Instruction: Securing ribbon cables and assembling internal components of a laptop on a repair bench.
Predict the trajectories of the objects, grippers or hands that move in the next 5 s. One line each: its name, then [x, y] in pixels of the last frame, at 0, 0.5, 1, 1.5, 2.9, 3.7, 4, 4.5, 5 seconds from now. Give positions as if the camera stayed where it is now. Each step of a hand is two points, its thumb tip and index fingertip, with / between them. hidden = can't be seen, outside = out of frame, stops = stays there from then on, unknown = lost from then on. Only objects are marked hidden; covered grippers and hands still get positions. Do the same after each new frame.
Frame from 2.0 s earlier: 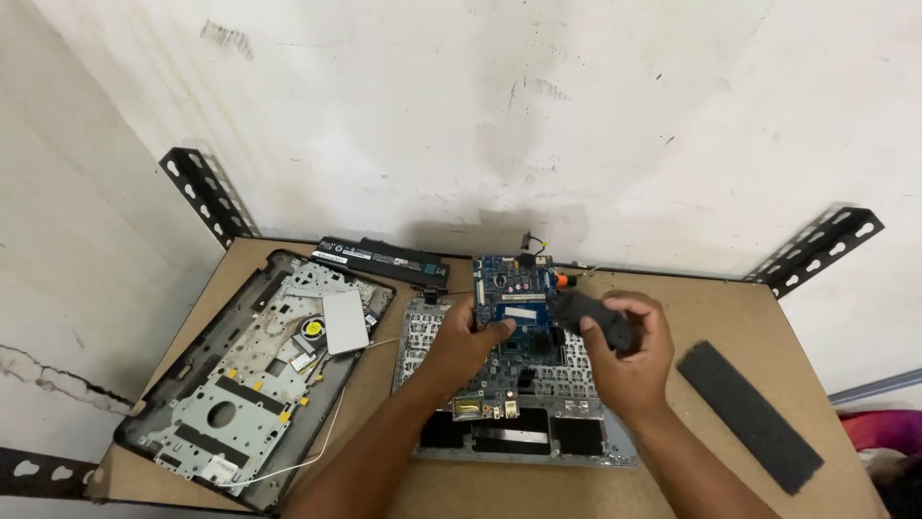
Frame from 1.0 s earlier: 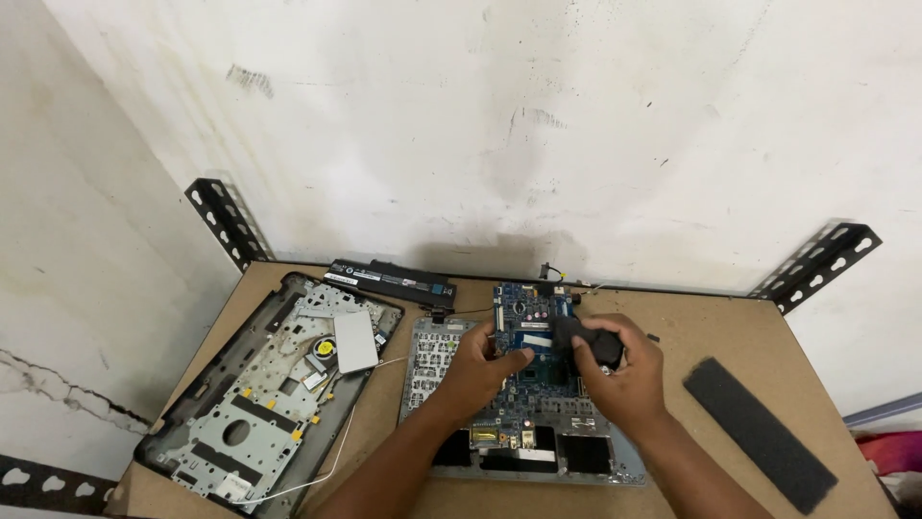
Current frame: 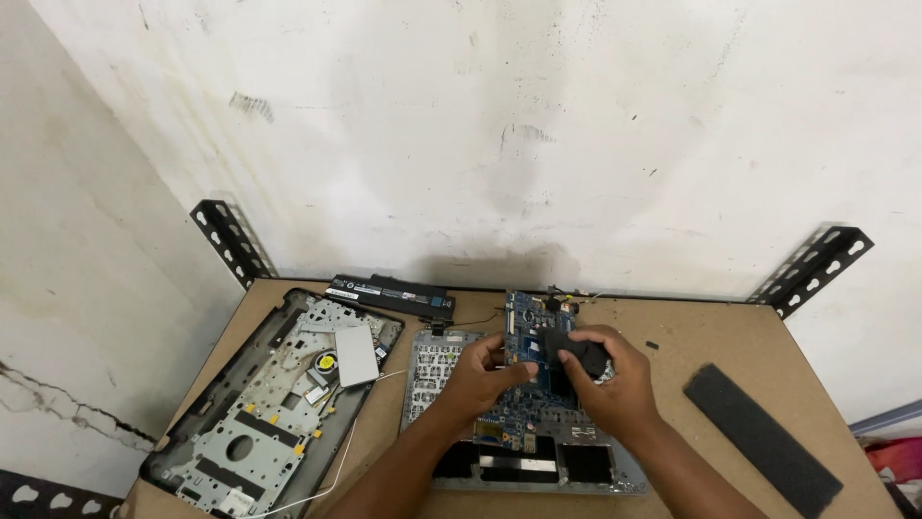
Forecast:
small black foam piece: [576, 352] [572, 352] [560, 355] [554, 358] [554, 357] [553, 356] [550, 356] [579, 344] [604, 362]
left hand: [536, 365]/[533, 344] [532, 360]/[526, 356] [533, 359]/[530, 346] [537, 364]/[534, 346] [540, 355]/[534, 354] [541, 355]/[540, 348] [535, 355]/[536, 344] [522, 344]/[520, 347] [531, 368]/[528, 332]
right hand: [564, 358]/[571, 338] [561, 356]/[566, 338] [550, 364]/[549, 344] [545, 370]/[553, 356] [553, 357]/[553, 360] [550, 358]/[556, 361] [550, 356]/[554, 361] [572, 341]/[576, 331] [591, 319]/[581, 319]

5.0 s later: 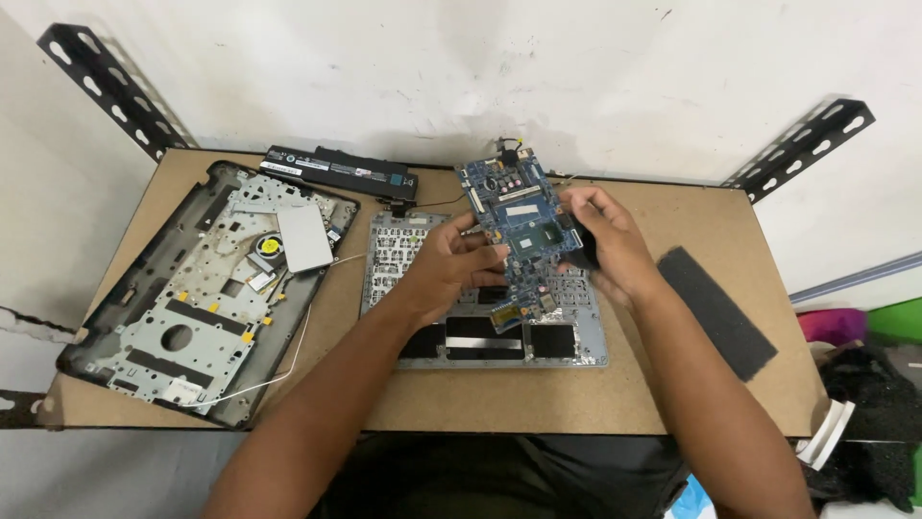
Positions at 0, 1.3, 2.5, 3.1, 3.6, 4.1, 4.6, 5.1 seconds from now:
blue laptop motherboard: [520, 228] [566, 268] [536, 250] stops
small black foam piece: [581, 245] [593, 224] [444, 255] [463, 212] [535, 218] [571, 282] [578, 276] [562, 282]
left hand: [503, 252]/[500, 213] [500, 267]/[507, 251] [599, 381]/[595, 351] [584, 350]/[577, 350] [485, 210]/[479, 224] [485, 217]/[485, 229] [486, 224]/[488, 234] [486, 222]/[492, 231]
right hand: [572, 199]/[560, 199] [566, 227]/[569, 210] [443, 253]/[425, 246] [467, 212]/[455, 199] [540, 213]/[528, 203] [561, 286]/[539, 278] [575, 275]/[554, 270] [563, 279]/[543, 270]

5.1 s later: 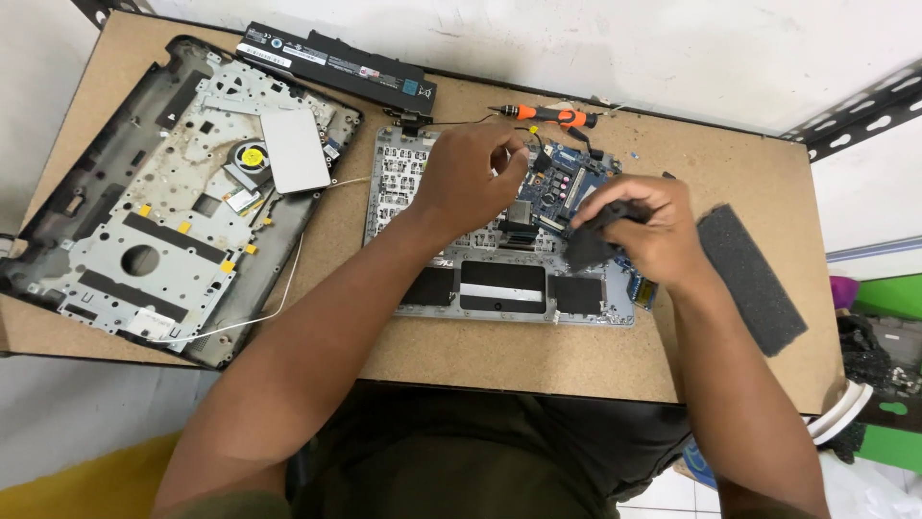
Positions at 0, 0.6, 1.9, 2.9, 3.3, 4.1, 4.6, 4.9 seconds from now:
small black foam piece: [602, 234] [537, 257] [572, 254] [591, 230] [596, 230] [539, 271] [540, 282] [545, 275]
right hand: [603, 230]/[583, 218] [546, 250]/[531, 248] [558, 243]/[542, 248] [588, 229]/[569, 251] [589, 231]/[573, 254] [552, 265]/[539, 257] [552, 274]/[539, 271] [553, 266]/[548, 264]

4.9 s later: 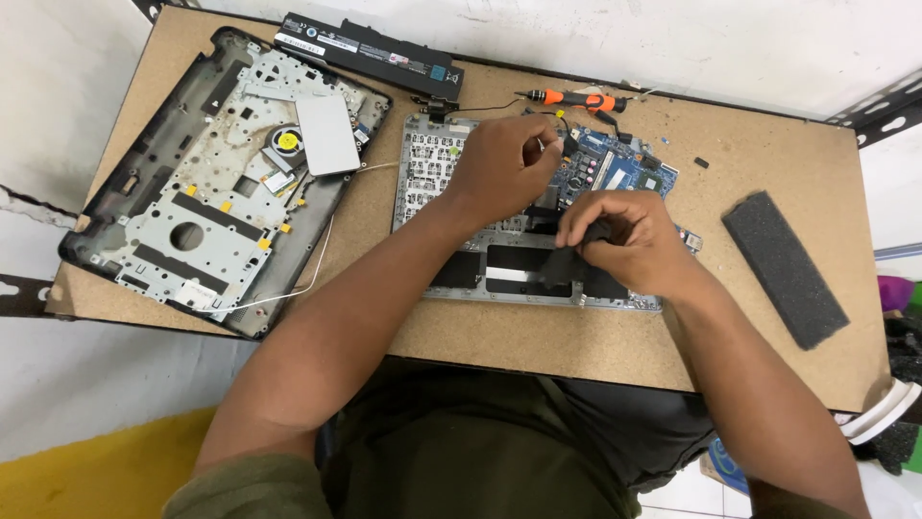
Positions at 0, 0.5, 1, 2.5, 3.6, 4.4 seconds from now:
small black foam piece: [569, 257] [562, 265] [550, 264] [638, 216] [702, 193] [713, 208]
right hand: [578, 248]/[573, 245] [577, 259]/[566, 257] [562, 261]/[549, 260] [620, 220]/[601, 229] [650, 216]/[680, 209] [680, 259]/[707, 211]

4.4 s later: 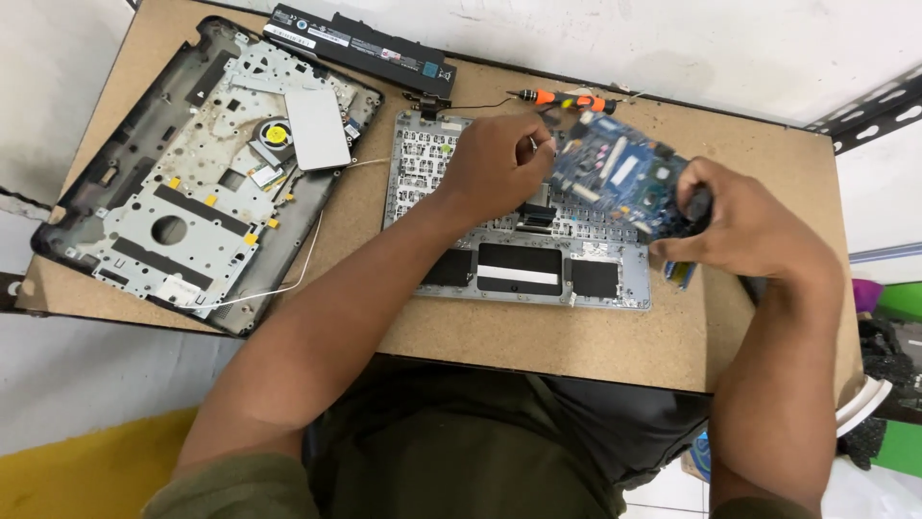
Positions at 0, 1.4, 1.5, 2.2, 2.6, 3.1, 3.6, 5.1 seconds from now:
blue laptop motherboard: [630, 180] [726, 144] stops
small black foam piece: [697, 208] [646, 219] [637, 229] [688, 217] [676, 221] [667, 218] [658, 226] [654, 257]
right hand: [665, 258]/[691, 211] [642, 245]/[652, 205] [637, 247]/[651, 218] [698, 224]/[729, 204] [693, 227]/[696, 220] [670, 221]/[688, 213] [670, 226]/[676, 232] [665, 253]/[660, 254]

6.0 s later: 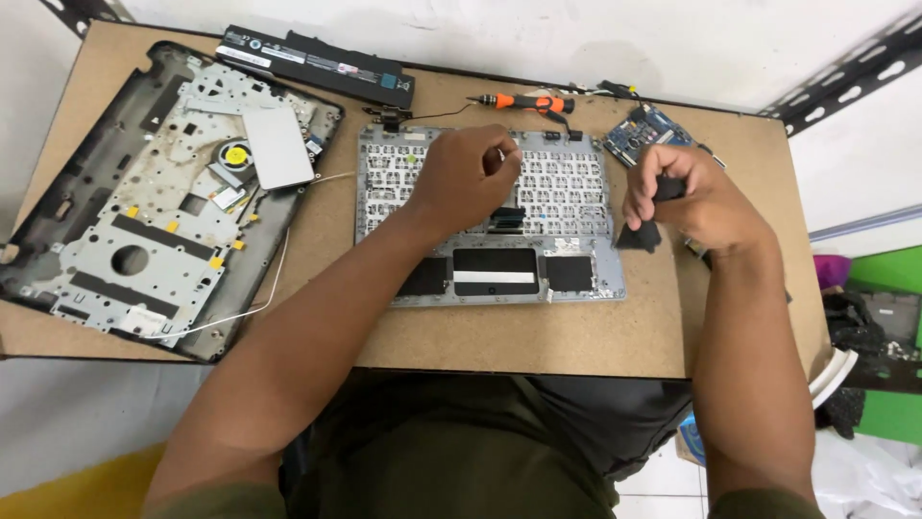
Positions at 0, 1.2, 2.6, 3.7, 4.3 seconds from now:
small black foam piece: [650, 215] [575, 202] [625, 151] [640, 155] [635, 164]
right hand: [636, 219]/[647, 203] [576, 193]/[577, 183] [597, 168]/[603, 145] [623, 149]/[617, 146] [615, 178]/[607, 166]

